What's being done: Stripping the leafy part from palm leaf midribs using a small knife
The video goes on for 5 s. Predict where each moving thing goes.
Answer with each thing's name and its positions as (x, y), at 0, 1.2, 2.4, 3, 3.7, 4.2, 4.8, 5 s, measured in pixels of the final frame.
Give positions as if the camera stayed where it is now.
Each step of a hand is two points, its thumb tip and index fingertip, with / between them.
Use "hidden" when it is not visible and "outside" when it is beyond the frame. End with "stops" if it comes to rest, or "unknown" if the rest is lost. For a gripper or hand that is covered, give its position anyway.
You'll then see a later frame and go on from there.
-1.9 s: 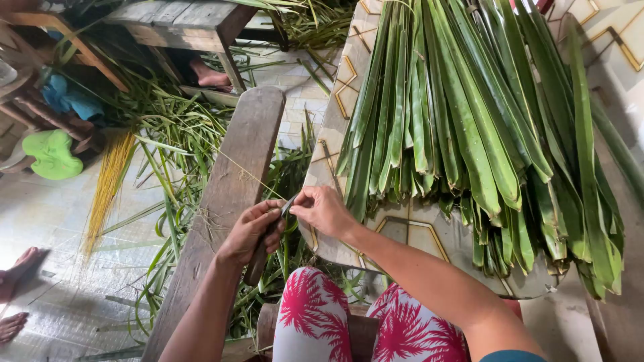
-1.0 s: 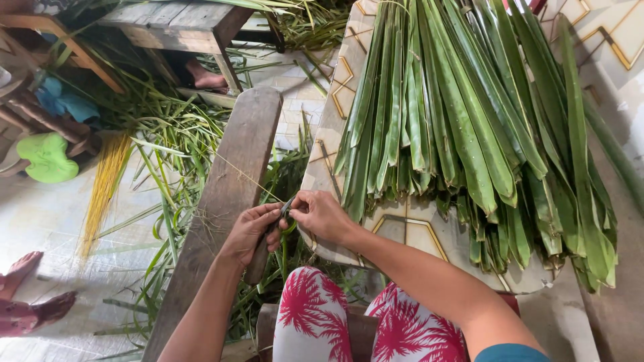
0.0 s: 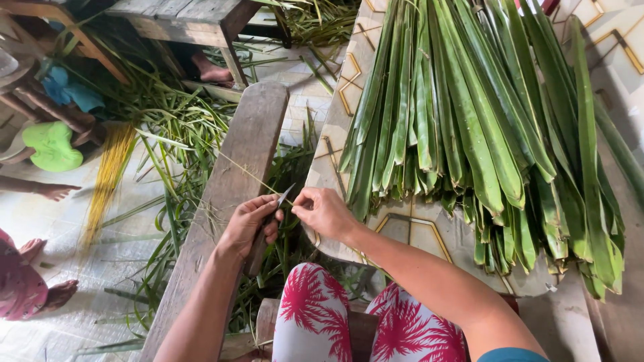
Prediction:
small knife with dark handle: (267, 227) (247, 220) (236, 227) (266, 235) (217, 223) (268, 235) (269, 234) (262, 230)
thin palm leaf midrib: (290, 203) (289, 205) (285, 213) (293, 207) (290, 223) (299, 211) stops
left hand: (277, 202)/(281, 199) (251, 192)/(253, 187) (237, 200)/(242, 191) (273, 212)/(279, 202) (216, 197)/(218, 189) (277, 212)/(283, 198) (278, 212)/(285, 202) (266, 208)/(271, 198)
right hand: (292, 213)/(290, 210) (288, 215)/(286, 209) (291, 223)/(290, 221) (288, 214)/(287, 208) (287, 231)/(286, 223) (293, 207)/(294, 202) (292, 209)/(291, 205) (290, 214)/(290, 210)

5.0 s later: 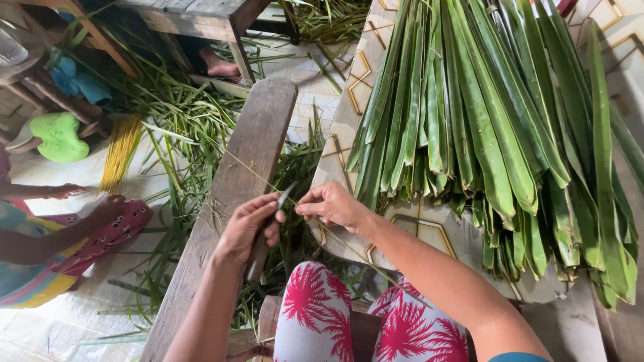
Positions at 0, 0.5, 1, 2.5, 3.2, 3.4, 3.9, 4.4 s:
small knife with dark handle: (268, 227) (253, 216) (264, 222) (279, 214) (278, 226) (279, 225) (261, 211) (223, 171)
thin palm leaf midrib: (302, 206) (299, 212) (302, 202) (292, 187) (288, 188) (285, 186) (239, 142) (226, 143)
left hand: (272, 205)/(278, 195) (249, 195)/(252, 183) (267, 202)/(279, 192) (282, 194)/(287, 183) (287, 206)/(295, 195) (288, 205)/(294, 194) (269, 188)/(274, 181) (221, 145)/(225, 136)

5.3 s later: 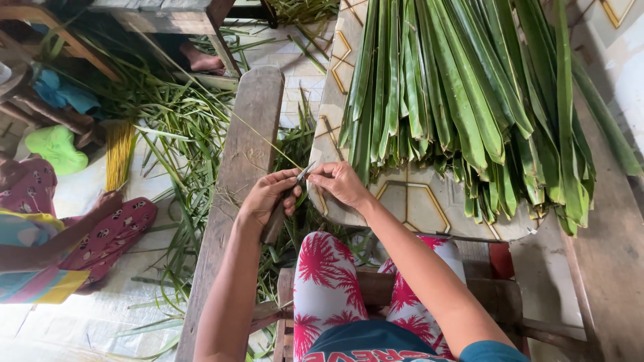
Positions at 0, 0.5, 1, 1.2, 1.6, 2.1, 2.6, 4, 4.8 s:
small knife with dark handle: (286, 199) (269, 179) (219, 146) (200, 129) (285, 201) (290, 199) (279, 182) (288, 195) (281, 180)
thin palm leaf midrib: (226, 107) (231, 104) (231, 118) (215, 111) (221, 92) (219, 102) (230, 95) (219, 96) (254, 102)
left hand: (296, 180)/(301, 171) (278, 159)/(282, 154) (222, 119)/(224, 115) (197, 108)/(198, 103) (293, 177)/(297, 169) (301, 178)/(302, 174) (287, 160)/(288, 157) (298, 174)/(300, 169) (293, 158)/(295, 156)
right hand: (307, 179)/(305, 176) (307, 179)/(304, 173) (307, 180)/(306, 172) (307, 179)/(306, 173) (308, 176)/(307, 169) (304, 179)/(305, 173) (304, 178)/(304, 172) (303, 175)/(304, 169) (321, 190)/(321, 185)

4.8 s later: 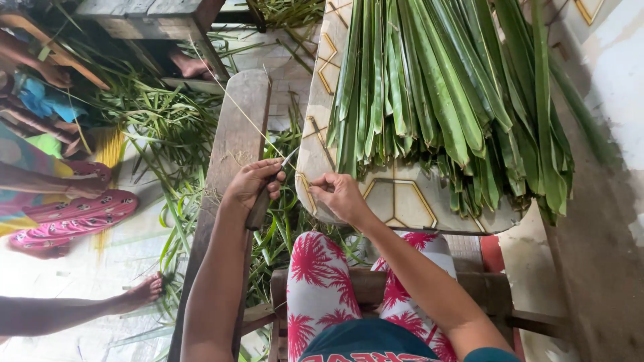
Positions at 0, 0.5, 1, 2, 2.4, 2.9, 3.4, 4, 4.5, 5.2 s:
small knife with dark handle: (270, 186) (260, 189) (298, 234) (292, 230) (257, 214) (286, 227) (268, 217) (261, 218) (254, 214) (262, 223)
thin palm leaf midrib: (240, 110) (269, 159) (261, 142) (246, 133) (239, 159) (233, 115) (217, 134) (285, 142) (278, 142) (407, 224)
left hand: (281, 164)/(283, 162) (267, 167)/(269, 162) (313, 213)/(319, 205) (308, 206)/(312, 202) (261, 187)/(264, 183) (297, 205)/(303, 194) (271, 193)/(276, 184) (266, 201)/(252, 180) (255, 204)/(253, 175) (273, 197)/(284, 188)
right hand: (310, 196)/(309, 190) (365, 251)/(362, 246) (343, 229)/(342, 231) (330, 224)/(326, 221) (333, 244)/(328, 240) (328, 211)/(328, 208) (330, 225)/(326, 223) (348, 227)/(347, 221) (341, 214)/(340, 213) (341, 204)/(339, 201)

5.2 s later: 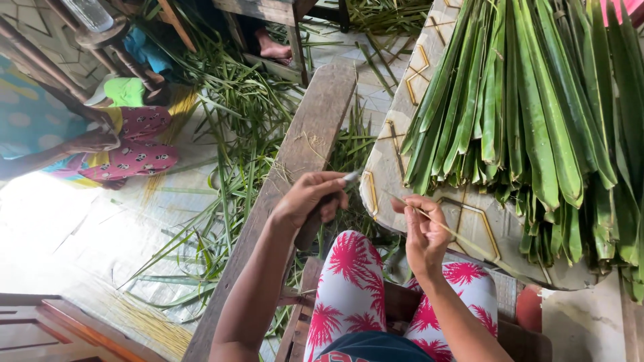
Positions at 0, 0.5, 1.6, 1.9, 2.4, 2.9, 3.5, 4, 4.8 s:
small knife with dark handle: (324, 204) (326, 205) (321, 202) (321, 206) (337, 211) (339, 203) (337, 202) (335, 203) (330, 198)
thin palm leaf midrib: (473, 245) (485, 231) (387, 253) (389, 233) (390, 221) stops
left hand: (342, 183)/(353, 178) (349, 187)/(351, 176) (335, 176)/(337, 164) (327, 174)/(330, 172) (349, 191)/(356, 181) (354, 184)/(359, 177) (351, 183)/(354, 179) (349, 185)/(352, 180) (346, 179)/(348, 176)
right hand: (408, 208)/(406, 205) (406, 202)/(404, 196) (382, 252)/(374, 244) (390, 222)/(383, 218) (370, 189)/(364, 187) (364, 185)/(357, 189) (363, 191)/(357, 188) stops

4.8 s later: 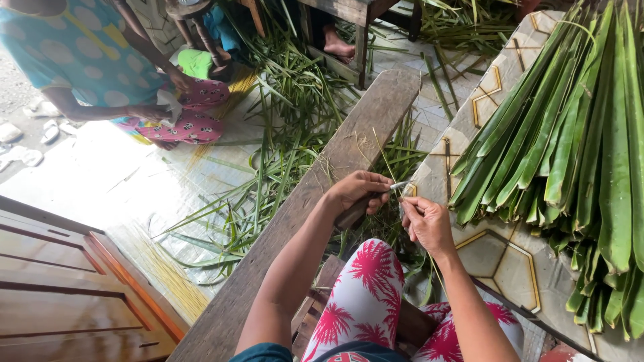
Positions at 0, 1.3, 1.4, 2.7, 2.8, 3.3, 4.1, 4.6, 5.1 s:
small knife with dark handle: (368, 202) (340, 177) (333, 174) (372, 202) (368, 198) (336, 171) (375, 203) (344, 176) (372, 202)
left hand: (390, 187)/(392, 184) (354, 159)/(357, 155) (350, 155)/(353, 150) (393, 188)/(398, 184) (388, 181)/(394, 178) (349, 149)/(353, 144) (398, 188)/(405, 184) (358, 155)/(363, 151) (393, 186)/(401, 180)
right hand: (404, 203)/(399, 198) (400, 209)/(394, 206) (399, 209)/(393, 206) (408, 200)/(404, 201) (408, 202)/(404, 202) (404, 206)/(400, 207) (412, 199)/(407, 199) (406, 205)/(402, 204) (418, 199)/(412, 198)

